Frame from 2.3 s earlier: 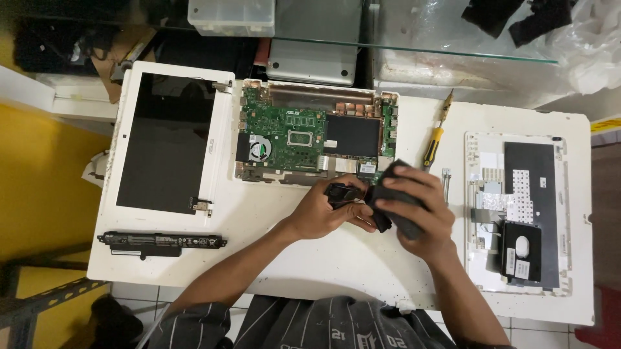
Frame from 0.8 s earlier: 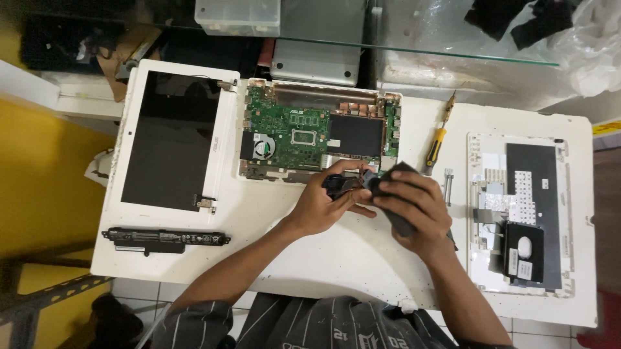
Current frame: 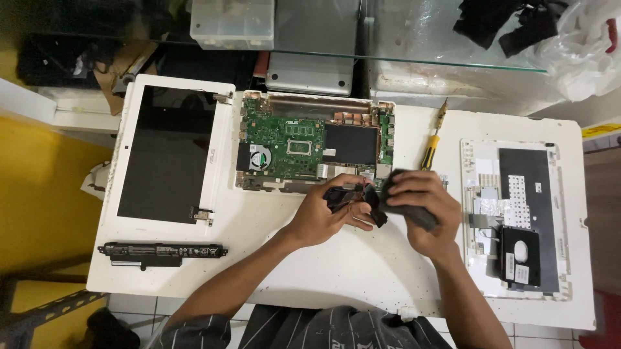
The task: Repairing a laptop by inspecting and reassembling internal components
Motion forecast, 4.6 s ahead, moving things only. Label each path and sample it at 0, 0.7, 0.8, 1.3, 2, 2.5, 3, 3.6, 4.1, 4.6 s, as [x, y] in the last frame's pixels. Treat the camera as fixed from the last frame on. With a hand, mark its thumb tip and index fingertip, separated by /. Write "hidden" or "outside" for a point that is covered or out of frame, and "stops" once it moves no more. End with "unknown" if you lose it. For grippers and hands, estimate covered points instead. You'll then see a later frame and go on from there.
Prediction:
left hand: [367, 206]/[373, 184] [370, 211]/[372, 191] [372, 211]/[376, 192] [378, 215]/[377, 197] [372, 209]/[373, 194] [376, 214]/[377, 194] [372, 211]/[374, 191] [371, 200]/[372, 178] stops
right hand: [397, 194]/[389, 200] [390, 188]/[388, 191] [398, 187]/[397, 190] [387, 186]/[383, 193] [392, 187]/[384, 193] [391, 186]/[382, 190] [391, 188]/[382, 191] [397, 192]/[389, 192] [392, 194]/[386, 193] [382, 196]/[376, 192]

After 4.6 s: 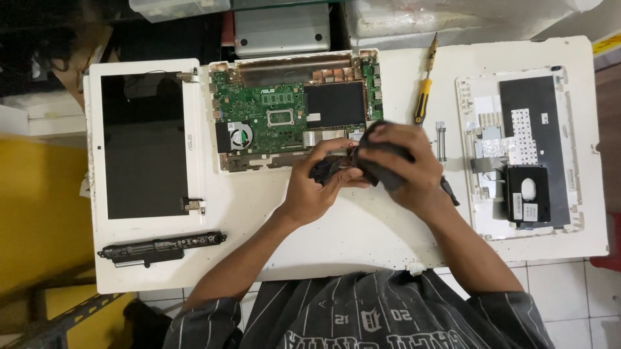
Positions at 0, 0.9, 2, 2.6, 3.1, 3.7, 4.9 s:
black laptop speaker assembly: [340, 169] [335, 158] [334, 168] [342, 172] [329, 154] [326, 159] [325, 160]
dark grey foam sponge: [382, 158] [395, 144] [381, 166] [395, 154] [389, 153] [383, 163] [384, 164]
left hand: [353, 167]/[352, 143] [348, 164]/[345, 137] [357, 174]/[355, 155] [361, 178]/[356, 160] [341, 154]/[335, 136] [348, 159]/[334, 139] [344, 163]/[334, 141]
right hand: [368, 159]/[360, 156] [382, 151]/[372, 150] [367, 167]/[361, 155] [380, 160]/[375, 153] [375, 154]/[369, 147] [365, 161]/[366, 152] [367, 166]/[365, 161]

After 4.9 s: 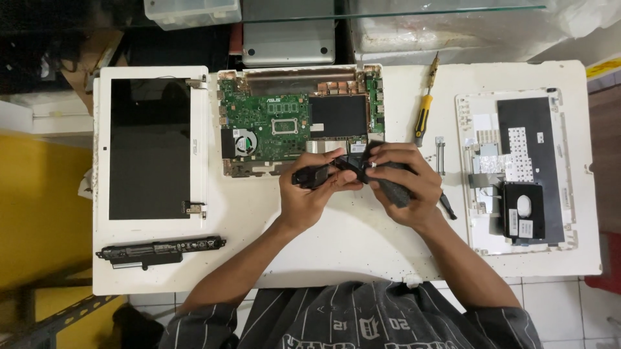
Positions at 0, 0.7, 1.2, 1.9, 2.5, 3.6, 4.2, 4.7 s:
black laptop speaker assembly: [330, 172] [325, 169] [327, 171] [332, 179] [331, 180] [334, 179] [335, 172] [347, 185]
dark grey foam sponge: [386, 177] [388, 176] [388, 173] [388, 175] [390, 175] [384, 180] [407, 164] [394, 176]
left hand: [348, 175]/[339, 154] [343, 172]/[335, 151] [344, 172]/[336, 158] [354, 178]/[348, 166] [350, 179]/[344, 166] [350, 180]/[346, 162] [347, 174]/[343, 150] [360, 190]/[363, 166]
right hand: [370, 179]/[368, 174] [368, 172]/[368, 168] [370, 166]/[368, 165] [369, 166]/[367, 164] [373, 165]/[371, 163] [367, 172]/[368, 168] [386, 159]/[388, 153] [371, 171]/[373, 168]

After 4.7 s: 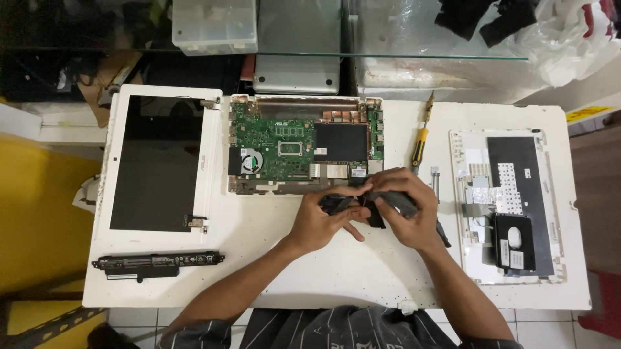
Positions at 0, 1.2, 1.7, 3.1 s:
black laptop speaker assembly: [350, 205] [345, 195] [348, 194] [334, 202]
dark grey foam sponge: [395, 199] [389, 191] [388, 191] [378, 202]
left hand: [362, 210]/[366, 188] [362, 203]/[361, 180] [365, 205]/[360, 182] [362, 212]/[354, 179]

